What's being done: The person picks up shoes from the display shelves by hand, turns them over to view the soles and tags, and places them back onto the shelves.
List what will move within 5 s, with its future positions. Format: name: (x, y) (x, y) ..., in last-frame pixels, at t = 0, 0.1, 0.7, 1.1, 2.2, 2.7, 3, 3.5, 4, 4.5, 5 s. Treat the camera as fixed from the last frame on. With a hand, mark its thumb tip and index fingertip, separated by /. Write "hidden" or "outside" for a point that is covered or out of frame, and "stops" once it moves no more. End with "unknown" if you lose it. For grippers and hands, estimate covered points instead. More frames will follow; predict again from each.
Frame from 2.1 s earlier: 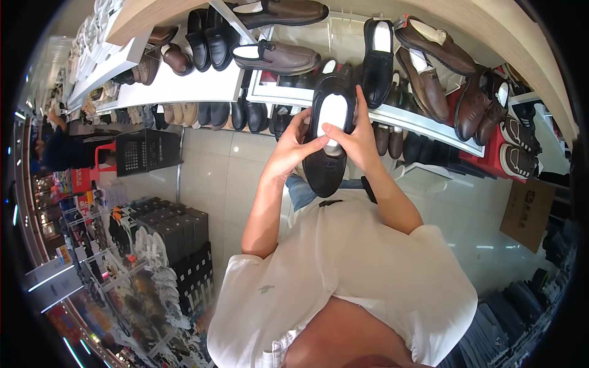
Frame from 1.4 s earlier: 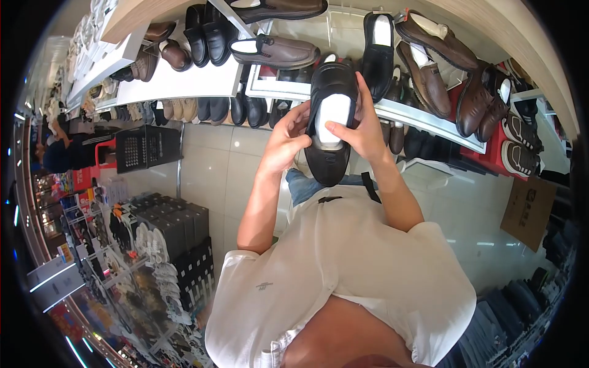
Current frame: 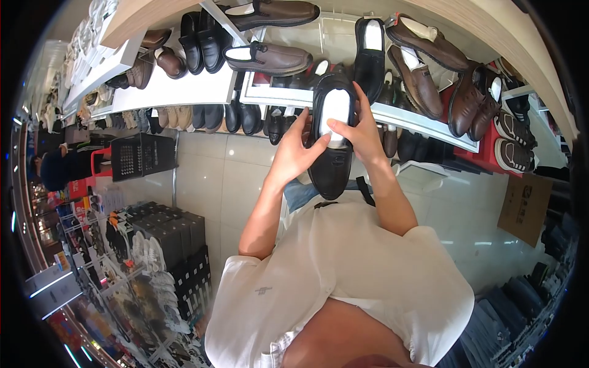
black leather loafer: (332, 136) (330, 135) (320, 137) (319, 135) (314, 130) (330, 94) (333, 53) (327, 64) stops
left hand: (326, 136)/(308, 111) (335, 139)/(310, 111) (328, 136)/(309, 110) (325, 135)/(307, 108) (314, 122)/(299, 107) (316, 86)/(302, 85) (294, 118)/(293, 119) (272, 156)/(278, 161) (271, 239)/(270, 237) (239, 223)/(243, 225) (167, 196)/(175, 191)
right hand: (330, 122)/(351, 85) (329, 123)/(351, 85) (339, 125)/(336, 92) (341, 124)/(336, 93) (339, 126)/(341, 107) (338, 137)/(337, 127) (338, 82)/(339, 80) (330, 93)/(326, 108) (335, 154)/(333, 159) (255, 147)/(257, 150) (192, 124)/(200, 115)

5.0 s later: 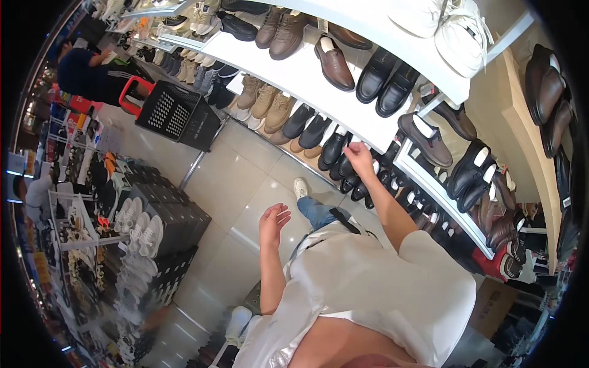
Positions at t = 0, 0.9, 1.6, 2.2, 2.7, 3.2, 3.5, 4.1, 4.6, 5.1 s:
reddish-brown slip-on shoe: (334, 63) (301, 72) (208, 68) (239, 61) (255, 67) (263, 66) (260, 64) (265, 81) (293, 83) (328, 61)
left hand: (277, 207)/(282, 204) (264, 94)/(267, 99) (217, 55)/(234, 70) (235, 61)/(250, 63) (250, 59)/(261, 66) (262, 62)/(267, 63) (252, 60)/(265, 65) (265, 67)/(273, 75) (246, 69)/(254, 85) (212, 88)/(220, 95)
right hand: (344, 148)/(351, 144) (291, 71)/(314, 71) (235, 32)/(241, 40) (252, 45)/(269, 38) (239, 76)/(263, 77) (251, 91)/(276, 74) (247, 84)/(279, 67) (269, 89)/(278, 102) (311, 101)/(309, 108) (350, 72)/(345, 78)

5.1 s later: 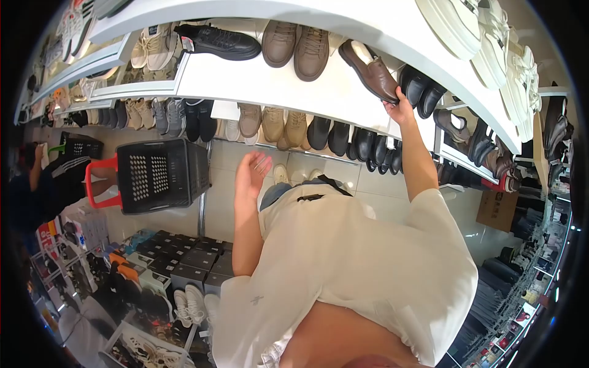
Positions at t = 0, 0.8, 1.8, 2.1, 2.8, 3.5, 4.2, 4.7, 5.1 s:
black leather loafer: (478, 143) (478, 143) (478, 143) (478, 143) (482, 140) (483, 157) (493, 172) (492, 175) (493, 177)
left hand: (251, 152)/(258, 152) (285, 145)/(289, 148) (347, 194)/(341, 194) (422, 199)/(417, 197) (459, 171)/(453, 171) (477, 172)/(470, 169) (497, 185)/(489, 170) (497, 186)/(491, 173) (497, 188)/(491, 175)
right hand: (399, 86)/(389, 89) (377, 138)/(377, 137) (377, 248)/(375, 251) (414, 221)/(412, 221) (479, 151)/(485, 154) (488, 158)/(487, 157) (501, 180)/(495, 171) (502, 180)/(498, 168) (501, 179)/(498, 173)

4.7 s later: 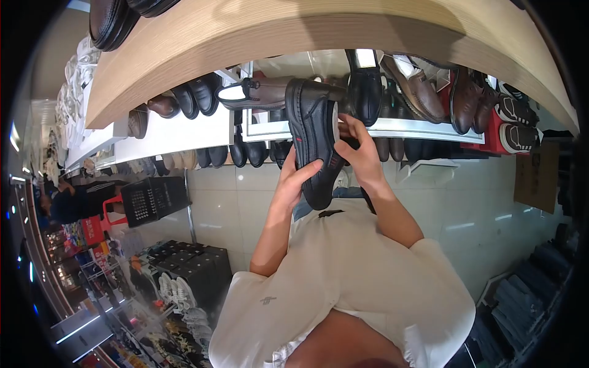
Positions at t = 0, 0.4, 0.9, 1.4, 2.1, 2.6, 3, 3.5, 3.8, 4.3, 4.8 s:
black leather loafer: (314, 140) (318, 143) (304, 179) (306, 182) (316, 150) (325, 147) (326, 150) (325, 151) (323, 149) stops
left hand: (319, 162)/(314, 138) (321, 169)/(314, 142) (279, 159)/(336, 181) (284, 160)/(342, 190) (300, 169)/(312, 150) (320, 156)/(310, 138) (319, 161)/(314, 136) (310, 164)/(309, 136) (309, 156)/(308, 136) (314, 145)/(313, 133) (314, 141)/(311, 133)
right hand: (331, 144)/(339, 116) (322, 142)/(330, 129) (368, 106)/(339, 78) (355, 100)/(338, 118) (332, 138)/(317, 124) (321, 138)/(334, 113) (323, 138)/(337, 114) (321, 138)/(334, 114) (329, 135)/(331, 115) (329, 129)/(330, 109) (329, 131)/(333, 115)

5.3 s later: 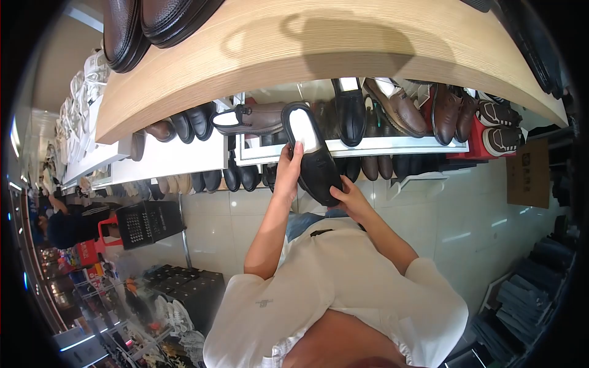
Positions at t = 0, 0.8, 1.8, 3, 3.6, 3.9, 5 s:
black leather loafer: (311, 154) (314, 111) (312, 103) stops
gray-brown loafer with black trim: (251, 120) (251, 120) (232, 129) (188, 256) (189, 257) (186, 254) (179, 242)
left hand: (300, 142)/(301, 143) (278, 190)/(283, 191) (273, 280)/(275, 282) (183, 255)/(192, 246) (183, 252)/(191, 243) (174, 255)/(181, 242) (185, 263)/(180, 242)
right hand: (330, 187)/(330, 177) (325, 135)/(320, 137) (247, 145)/(249, 117) (187, 260)/(192, 244) (193, 274)/(193, 239) (196, 277)/(208, 257) (200, 263)/(199, 247)

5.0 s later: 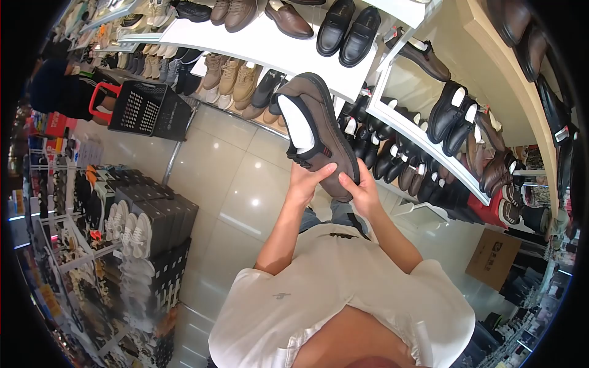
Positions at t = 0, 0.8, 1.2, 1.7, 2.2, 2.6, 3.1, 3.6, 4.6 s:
reddish-brown slip-on shoe: (290, 19) (290, 19) (290, 19) (290, 19) (290, 19) (290, 19) (290, 19) (290, 19) (271, 35)
gray-brown loafer with black trim: (318, 136) (325, 176) (343, 168) (384, 108) (401, 87) (400, 87) (395, 86) stops
left hand: (335, 165)/(321, 137) (275, 151)/(304, 136) (308, 151)/(327, 145) (312, 143)/(315, 141) (318, 155)/(326, 151) (325, 163)/(329, 162) (270, 162)/(271, 156) (180, 150)/(189, 149) (182, 77)/(190, 80)
right hand: (341, 175)/(341, 156) (362, 177)/(349, 184) (343, 186)/(364, 151) (386, 117)/(394, 94) (399, 91)/(409, 74) (398, 88)/(412, 75) (399, 86)/(417, 81) (302, 81)/(320, 70) (261, 28)/(286, 30)

